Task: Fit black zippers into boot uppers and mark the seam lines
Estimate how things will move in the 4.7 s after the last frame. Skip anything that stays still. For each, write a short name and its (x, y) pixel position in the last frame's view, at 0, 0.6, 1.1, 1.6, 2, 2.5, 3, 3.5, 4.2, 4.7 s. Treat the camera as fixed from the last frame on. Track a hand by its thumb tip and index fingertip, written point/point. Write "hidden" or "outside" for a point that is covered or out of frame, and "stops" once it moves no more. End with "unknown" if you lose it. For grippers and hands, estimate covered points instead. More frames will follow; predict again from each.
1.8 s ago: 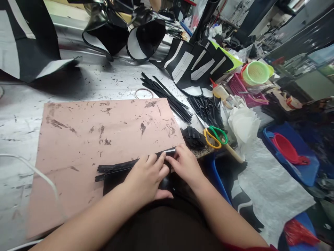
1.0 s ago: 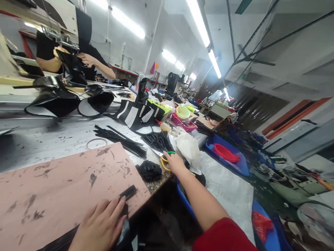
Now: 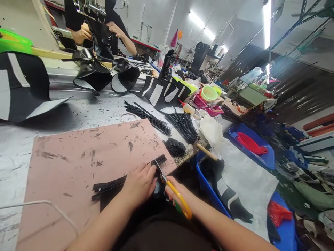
scissors with yellow and green handles: (171, 187) (176, 180) (190, 137) (193, 143) stops
black leather boot upper with zipper: (133, 199) (135, 197) (136, 194) (139, 193) (143, 200) (154, 206) (153, 213) (144, 239) (162, 245) (102, 168)
small black zipper end piece: (162, 159) (162, 159) (162, 159) (178, 141) hidden hidden hidden hidden hidden hidden
left hand: (153, 177)/(154, 172) (154, 175)/(155, 169) (150, 171)/(146, 160) (147, 171)/(147, 168) (149, 172)/(151, 168) (156, 175)/(159, 171) (157, 181)/(160, 177) (151, 198)/(152, 193) unknown
right hand: (163, 187)/(161, 183) (171, 178)/(168, 177) (183, 140)/(182, 137) (176, 143)/(172, 141) (178, 146)/(175, 141) (162, 167)/(160, 170) (162, 174)/(160, 177) (182, 185)/(185, 188) (191, 200)/(189, 180) (145, 171)/(143, 167)

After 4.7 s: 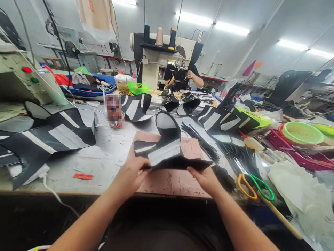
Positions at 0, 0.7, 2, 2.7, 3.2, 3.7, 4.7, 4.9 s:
black leather boot upper with zipper: (167, 150) (169, 157) (173, 171) (172, 172) (172, 170) (172, 170) (172, 168) (172, 167)
left hand: (148, 169)/(150, 167) (152, 177)/(152, 179) (147, 194)/(150, 189) (148, 195)/(152, 191) (150, 192)/(153, 188) (158, 201)/(160, 184) (164, 199)/(166, 185) (165, 197)/(166, 184)
right hand: (189, 166)/(188, 164) (156, 175)/(155, 177) (152, 173)/(153, 175) unknown

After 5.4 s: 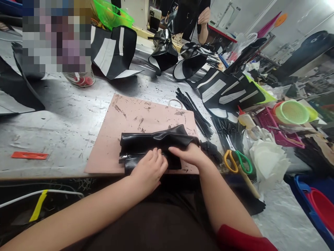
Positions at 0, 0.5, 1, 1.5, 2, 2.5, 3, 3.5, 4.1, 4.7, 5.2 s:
black leather boot upper with zipper: (157, 146) (157, 146) (156, 144) (155, 143) (155, 143) (149, 141) (157, 143) (156, 142) (160, 143) stops
thin silver marking pen: hidden hidden hidden hidden hidden (190, 126) (198, 122) (168, 144) (158, 152) (157, 153) (157, 154)
left hand: (160, 180)/(164, 157) (165, 176)/(166, 157) (169, 176)/(170, 156) (170, 173)/(172, 154) (169, 171)/(170, 156) (166, 163)/(168, 153) (159, 170)/(160, 160) (144, 181)/(146, 163) (141, 179)/(145, 163) stops
right hand: (169, 148)/(170, 139) (172, 142)/(172, 136) (176, 142)/(175, 134) (179, 139)/(177, 129) (188, 134)/(190, 128) (193, 126)/(195, 125) (196, 120)/(199, 125) (157, 146)/(154, 153) (152, 151)/(150, 155) (151, 153)/(150, 157) (150, 154)/(150, 159)

